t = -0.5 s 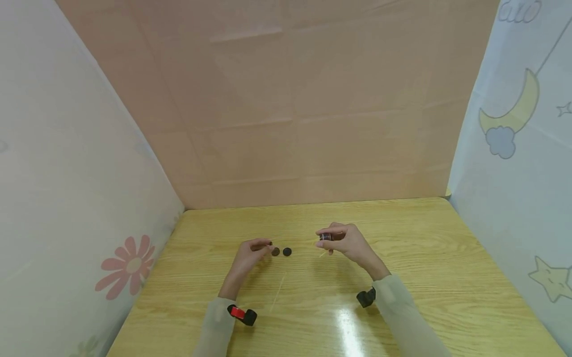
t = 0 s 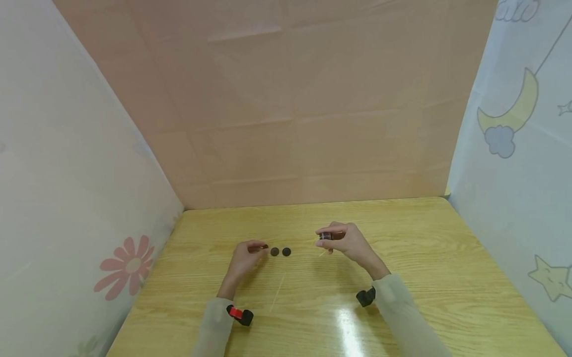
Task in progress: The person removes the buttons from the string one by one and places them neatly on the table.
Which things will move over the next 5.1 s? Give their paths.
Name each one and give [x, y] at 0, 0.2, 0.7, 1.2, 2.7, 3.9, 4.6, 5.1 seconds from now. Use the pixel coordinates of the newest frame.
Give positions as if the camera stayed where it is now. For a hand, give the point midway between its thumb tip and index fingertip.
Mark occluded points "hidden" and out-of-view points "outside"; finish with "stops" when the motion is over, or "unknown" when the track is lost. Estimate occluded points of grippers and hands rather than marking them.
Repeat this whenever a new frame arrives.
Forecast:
left hand: [271, 250] [270, 250] [268, 252] [269, 253] [268, 252] [300, 237] [319, 245] [321, 244]

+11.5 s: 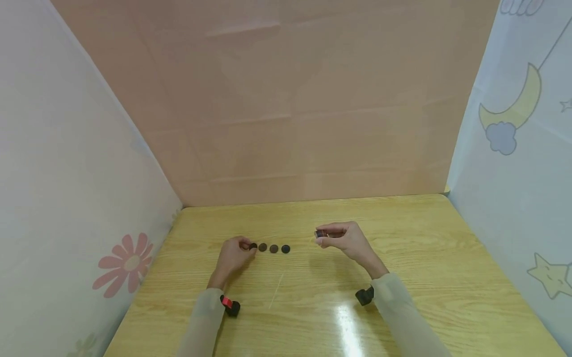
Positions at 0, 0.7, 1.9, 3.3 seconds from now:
left hand: [256, 251] [257, 250] [272, 236] [314, 239]

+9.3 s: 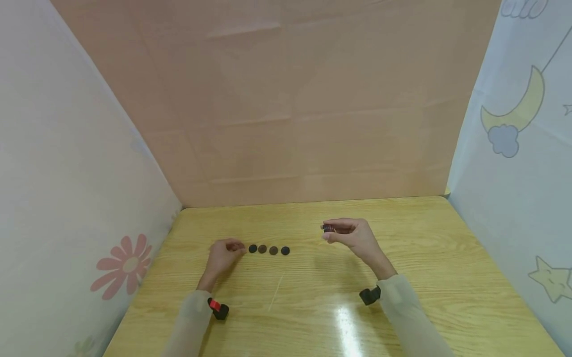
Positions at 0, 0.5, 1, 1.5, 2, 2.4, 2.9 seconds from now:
string of stacked buttons: [328, 228] [328, 228] [326, 228] [325, 229] [323, 230] [319, 231] [317, 233]
left hand: [247, 251] [248, 250] [247, 251] [245, 246] [261, 238] [279, 234] [303, 235]
right hand: [330, 231] [330, 232] [328, 232] [327, 232] [325, 233] [321, 235] [319, 237]

